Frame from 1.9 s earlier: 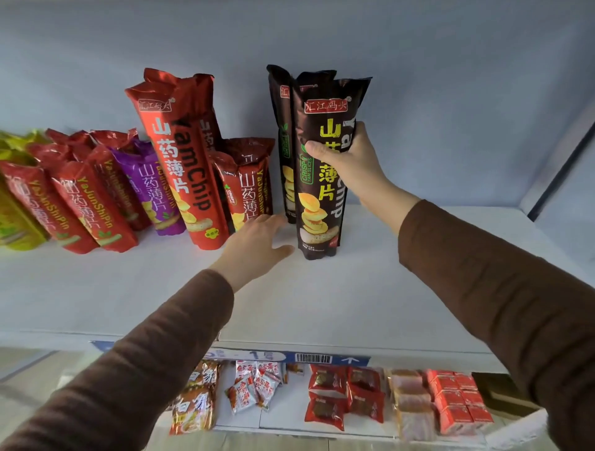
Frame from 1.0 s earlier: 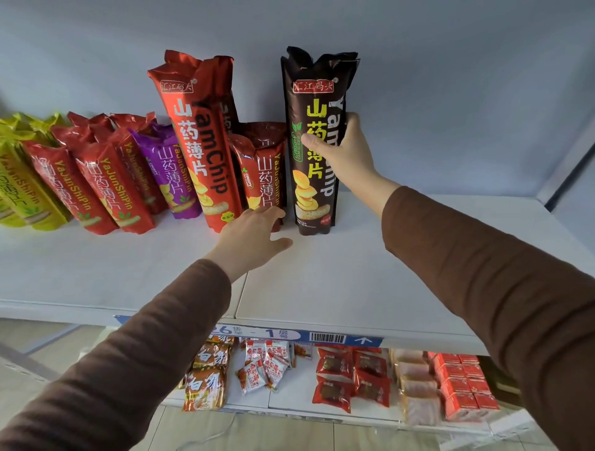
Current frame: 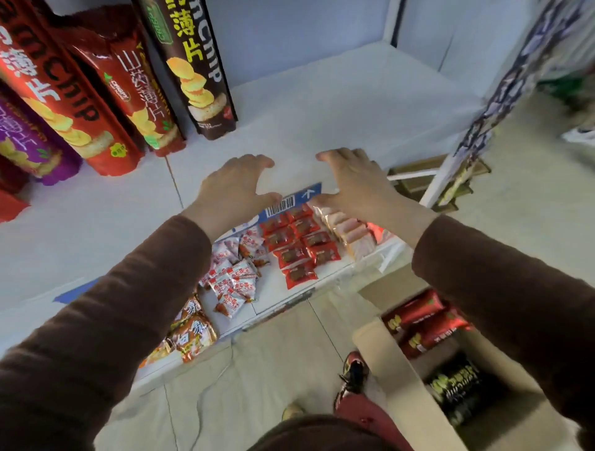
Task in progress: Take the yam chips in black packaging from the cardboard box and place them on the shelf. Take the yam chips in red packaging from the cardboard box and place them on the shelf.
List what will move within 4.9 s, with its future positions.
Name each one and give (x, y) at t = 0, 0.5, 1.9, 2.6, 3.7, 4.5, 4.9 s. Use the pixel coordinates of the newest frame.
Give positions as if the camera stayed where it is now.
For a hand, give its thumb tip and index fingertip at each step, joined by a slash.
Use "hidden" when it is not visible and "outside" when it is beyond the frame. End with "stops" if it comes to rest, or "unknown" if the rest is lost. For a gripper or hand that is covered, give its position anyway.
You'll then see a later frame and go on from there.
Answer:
red yam chip bag: (414, 312) (414, 312) (433, 309) (420, 312) (419, 332) stops
red yam chip bag: (433, 333) (433, 333) (433, 333) (436, 332) (427, 351) stops
left hand: (281, 193)/(272, 160) (440, 286)/(439, 251) (425, 321)/(421, 304) (416, 324)/(406, 310) (423, 339)/(406, 334) (422, 345)/(406, 331) (413, 345)/(406, 330)
right hand: (313, 197)/(320, 155) (469, 295)/(479, 261) (454, 334)/(466, 338) (434, 328)/(446, 330) (434, 337)/(436, 347) (428, 338)/(433, 353) (432, 345)/(435, 348)

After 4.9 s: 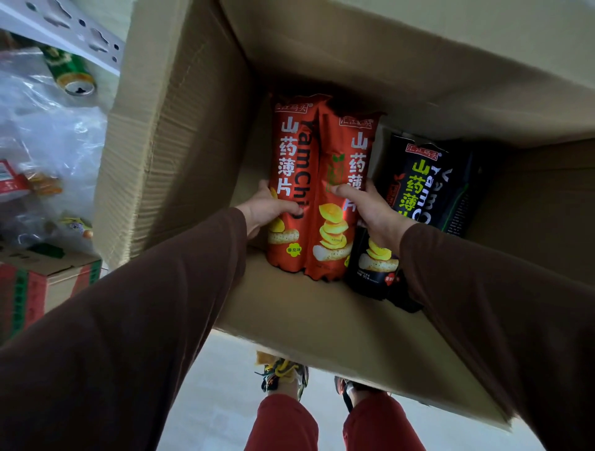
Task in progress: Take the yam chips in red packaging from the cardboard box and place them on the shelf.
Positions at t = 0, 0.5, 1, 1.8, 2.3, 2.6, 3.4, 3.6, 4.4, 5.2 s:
red yam chip bag: (338, 193) (378, 141) hidden hidden hidden hidden hidden hidden hidden hidden
left hand: (301, 216)/(279, 188) (263, 247)/(214, 173) unknown
right hand: (331, 190)/(345, 179) (350, 150)/(366, 107) unknown

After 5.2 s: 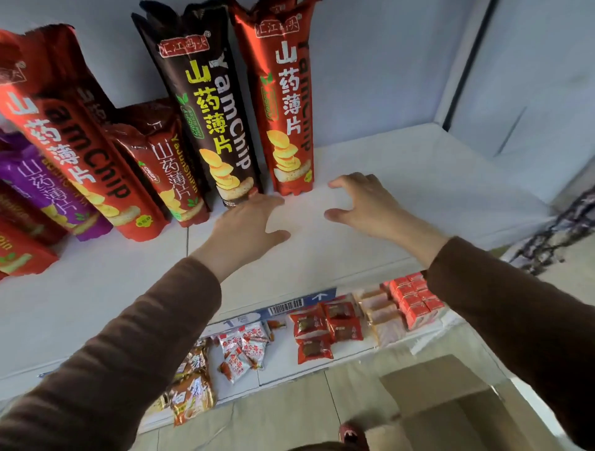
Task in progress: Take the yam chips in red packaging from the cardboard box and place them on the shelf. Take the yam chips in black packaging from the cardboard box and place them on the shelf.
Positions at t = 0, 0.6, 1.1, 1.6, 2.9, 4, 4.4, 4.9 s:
left hand: (289, 231)/(282, 195) (420, 396)/(422, 345) outside outside outside outside outside outside
right hand: (326, 213)/(333, 185) (453, 405)/(470, 366) outside outside outside outside outside outside

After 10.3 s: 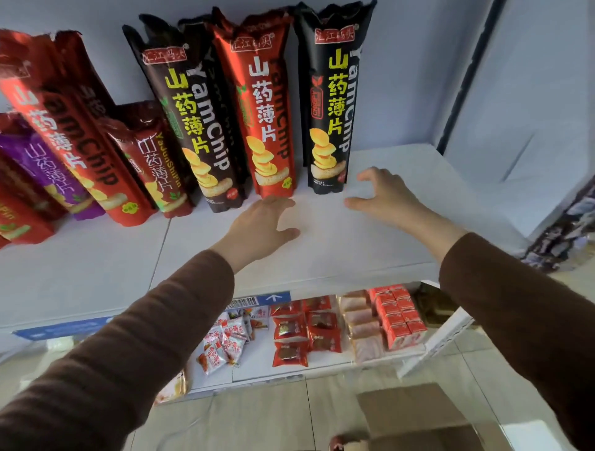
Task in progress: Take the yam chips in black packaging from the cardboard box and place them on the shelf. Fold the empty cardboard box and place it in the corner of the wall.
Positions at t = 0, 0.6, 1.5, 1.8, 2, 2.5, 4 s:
cardboard box: (423, 426) (423, 426) (423, 426) (423, 426) outside outside outside
left hand: (296, 229)/(290, 200) (342, 361)/(351, 324) outside outside/(365, 439) outside/(365, 442) outside/(366, 429) outside
right hand: (345, 202)/(360, 179) (380, 390)/(397, 350) outside outside outside outside outside

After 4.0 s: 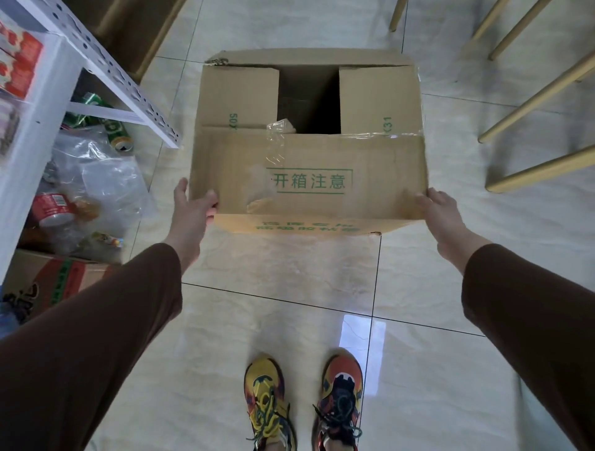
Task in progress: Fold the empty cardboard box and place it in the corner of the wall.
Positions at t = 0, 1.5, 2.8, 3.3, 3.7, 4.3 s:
cardboard box: (309, 139) (308, 168) (346, 34) hidden hidden outside
left hand: (215, 193)/(193, 181) (361, 250)/(347, 206) (189, 104)/(159, 63) outside outside outside
right hand: (413, 193)/(412, 198) (396, 191)/(408, 165) (475, 80)/(488, 43) outside outside outside

